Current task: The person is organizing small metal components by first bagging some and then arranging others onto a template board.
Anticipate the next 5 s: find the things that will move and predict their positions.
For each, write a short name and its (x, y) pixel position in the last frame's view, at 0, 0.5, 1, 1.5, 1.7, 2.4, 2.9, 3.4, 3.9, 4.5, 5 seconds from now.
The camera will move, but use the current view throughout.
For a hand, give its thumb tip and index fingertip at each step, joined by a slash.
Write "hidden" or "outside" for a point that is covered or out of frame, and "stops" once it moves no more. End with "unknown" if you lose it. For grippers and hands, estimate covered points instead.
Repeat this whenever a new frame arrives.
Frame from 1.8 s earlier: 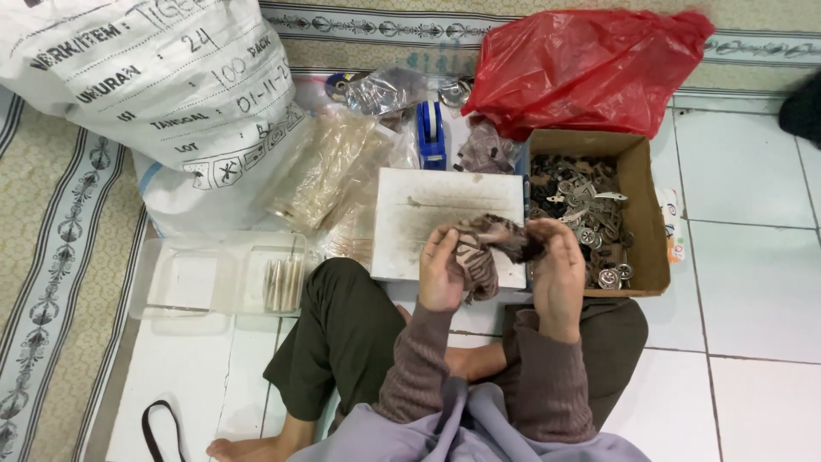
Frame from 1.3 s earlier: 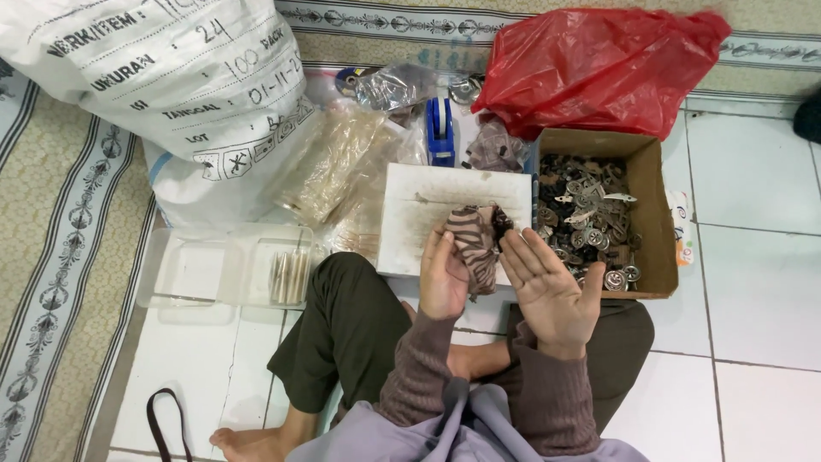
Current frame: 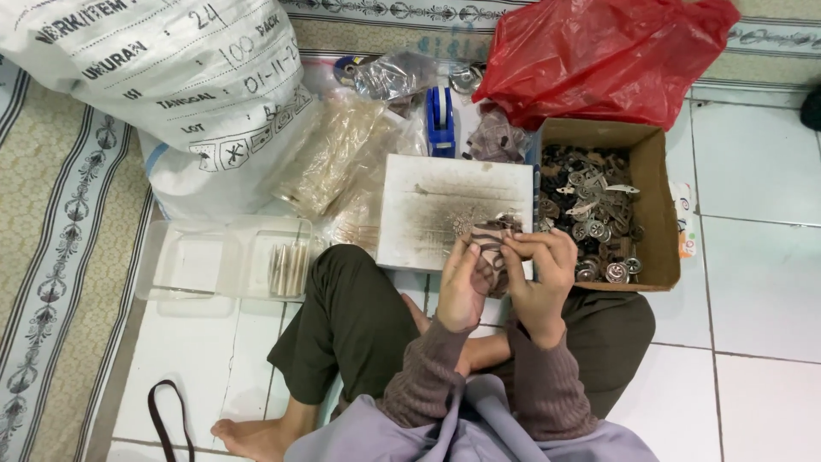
brown striped cloth rag: (494, 250) (490, 242) (495, 250) (501, 248) (500, 249) (471, 241) (489, 253) (488, 251) (488, 262) (494, 264) (473, 253)
left hand: (473, 245)/(482, 238) (462, 238)/(469, 232) (472, 244)/(485, 236) (476, 249)/(486, 240) (476, 245)/(486, 237) (454, 239)/(459, 235) (472, 254)/(481, 248) (460, 248)/(471, 242) (463, 252)/(472, 244) (468, 249)/(481, 236) (452, 249)/(464, 233)
right hand: (502, 244)/(507, 241) (510, 259)/(541, 251) (502, 246)/(506, 268) (521, 260)/(519, 260) (522, 253)/(520, 251) (564, 257)/(532, 215) (505, 246)/(527, 237) (531, 258)/(566, 241) (497, 250)/(509, 221) (511, 259)/(521, 222) (595, 248)/(536, 219)

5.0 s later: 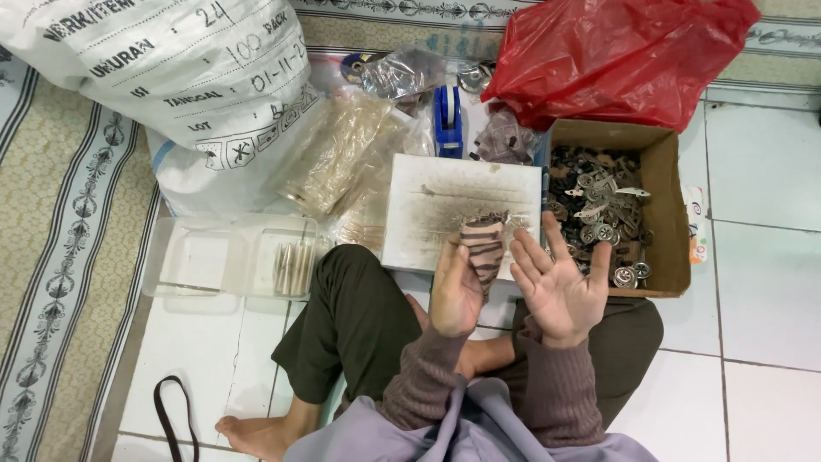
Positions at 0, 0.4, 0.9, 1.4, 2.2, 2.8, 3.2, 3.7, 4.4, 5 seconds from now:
brown striped cloth rag: (482, 250) (500, 244) (498, 250) (484, 246) (471, 253) (492, 257) (509, 257) (542, 253) (509, 245) (493, 236)
left hand: (461, 246)/(473, 230) (478, 245)/(482, 226) (498, 254)/(505, 235) (505, 241)/(496, 224) (446, 224)/(454, 222) (496, 245)/(496, 245) (424, 232)/(465, 211) (427, 242)/(511, 229) (451, 255)/(523, 249) (448, 264)/(511, 244)
right hand: (607, 246)/(547, 216) (596, 246)/(527, 213) (586, 255)/(515, 219) (597, 253)/(532, 209) (581, 264)/(506, 241) (500, 252)/(503, 263) (554, 247)/(537, 270) (549, 261)/(544, 264) (557, 224)/(531, 250) (509, 240)/(495, 231)

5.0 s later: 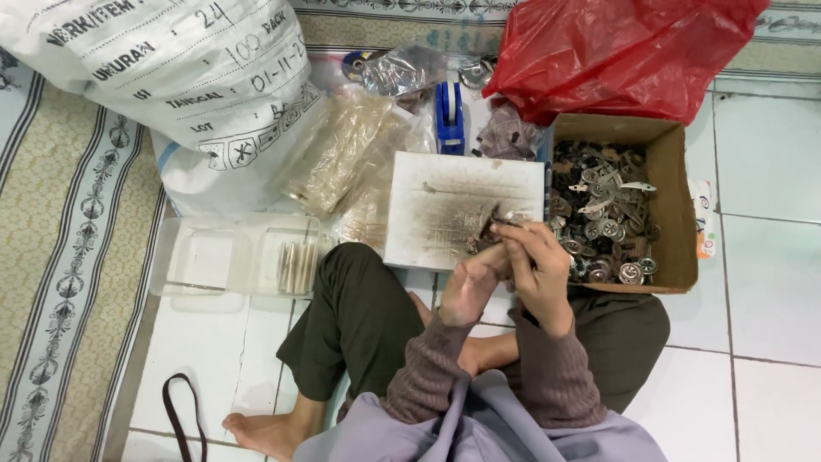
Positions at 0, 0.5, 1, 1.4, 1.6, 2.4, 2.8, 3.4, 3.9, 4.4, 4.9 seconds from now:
brown striped cloth rag: (494, 234) (511, 254) (517, 226) (500, 250) (500, 238) (533, 248) (471, 239) (497, 249) (485, 234) (481, 197) (505, 150)
left hand: (449, 262)/(513, 241) (454, 272)/(538, 271) (449, 253)/(529, 249) (465, 258)/(525, 264) (527, 271)/(523, 265) (528, 273)/(527, 254) (454, 227)/(470, 232) (500, 270)/(487, 240) (474, 246)/(481, 227) (477, 215)/(478, 193) (488, 157)/(485, 142)
right hand: (511, 237)/(496, 228) (565, 223)/(542, 244) (551, 245)/(528, 228) (534, 229)/(515, 249) (539, 231)/(518, 248) (578, 219)/(553, 234) (471, 308)/(479, 267) (490, 255)/(492, 257) (493, 256)/(499, 223) (491, 208)/(493, 187) (523, 152)/(525, 146)

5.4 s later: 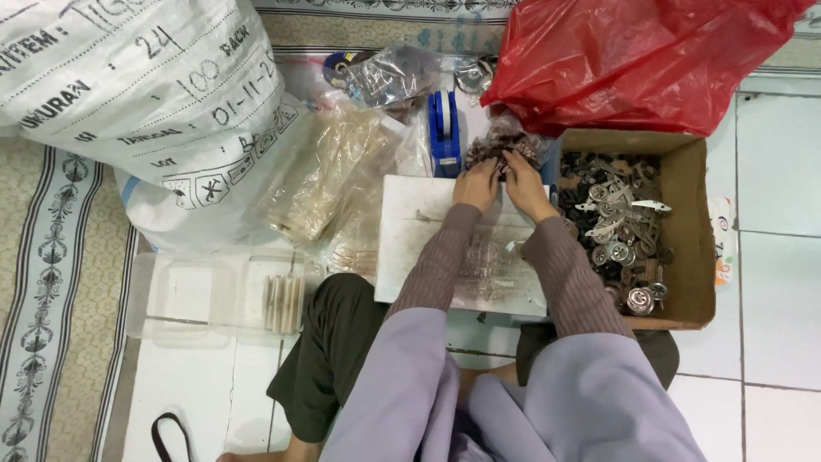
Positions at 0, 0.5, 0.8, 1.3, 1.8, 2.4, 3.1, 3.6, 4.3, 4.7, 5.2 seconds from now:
round silver metal disc: hidden hidden hidden hidden hidden hidden (608, 248) (539, 230) (512, 208) stops
left hand: (497, 175)/(497, 158) (538, 187)/(542, 169) (613, 249)/(611, 223) (596, 267)/(595, 255) (590, 258)/(590, 232) (572, 252)/(577, 234) (608, 252)/(610, 238) (539, 232)/(525, 208) (504, 239)/(503, 218) (505, 239)/(503, 219) (577, 237)/(584, 221)
right hand: (510, 170)/(503, 150) (554, 206)/(550, 192) (628, 245)/(626, 236) (601, 264)/(604, 262) (609, 276)/(619, 272) (599, 264)/(615, 245) (616, 258)/(619, 255) (550, 239)/(552, 232) (507, 232)/(508, 214) (508, 235)/(509, 221) (616, 249)/(616, 243)

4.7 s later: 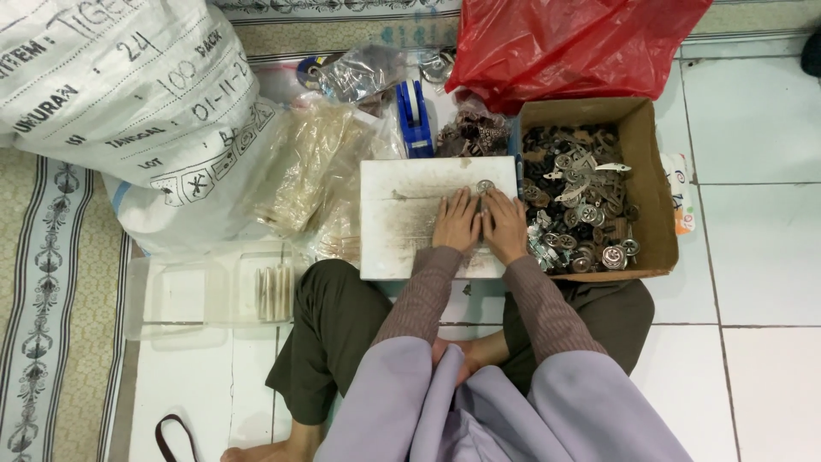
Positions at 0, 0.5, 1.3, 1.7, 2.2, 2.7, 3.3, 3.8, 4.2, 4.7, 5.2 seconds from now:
left hand: (481, 213)/(478, 194) (547, 203)/(552, 188) (548, 235)/(555, 211) (563, 209)/(566, 190) (463, 197)/(466, 192) (460, 202)/(458, 193) (452, 201)/(444, 183) (572, 210)/(569, 194) (550, 235)/(549, 222) (559, 216)/(560, 213) (475, 194)/(466, 178)
right hand: (483, 209)/(483, 195) (587, 213)/(587, 208) (567, 228)/(567, 211) (572, 214)/(571, 208) (486, 204)/(495, 176) (462, 214)/(472, 189) (504, 207)/(512, 184) (592, 227)/(591, 219) (562, 234)/(566, 225) (565, 224)/(565, 209) (506, 196)/(507, 187)

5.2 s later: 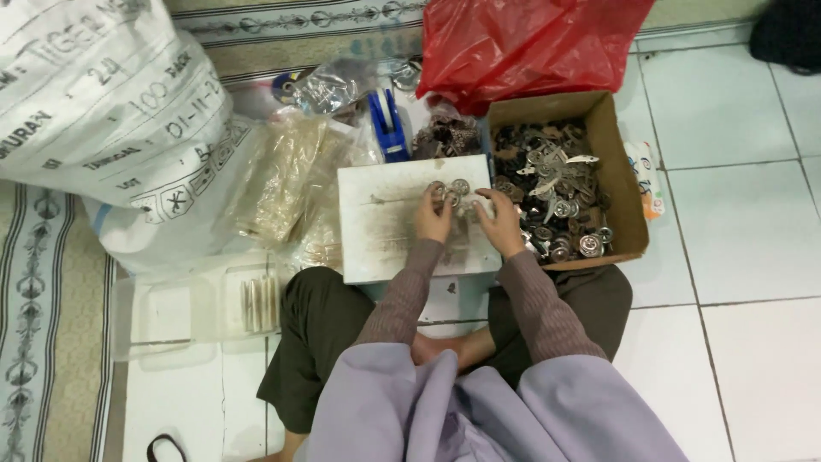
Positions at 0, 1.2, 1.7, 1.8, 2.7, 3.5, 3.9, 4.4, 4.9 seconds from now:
round silver metal disc: (452, 198) (411, 193) stops
left hand: (448, 199)/(439, 185) (428, 216)/(427, 194) (420, 204)/(407, 182) (455, 206)/(449, 182) (533, 237)/(536, 229) (460, 218)/(447, 204) (458, 233)/(452, 215) (457, 234)/(450, 217) (541, 225)/(544, 210)
right hand: (476, 199)/(477, 190) (428, 215)/(433, 193) (498, 195)/(501, 181) (533, 197)/(531, 189) (544, 237)/(544, 229) (466, 219)/(466, 209) (464, 217)/(463, 210) (460, 216)/(465, 201) (554, 229)/(562, 221)

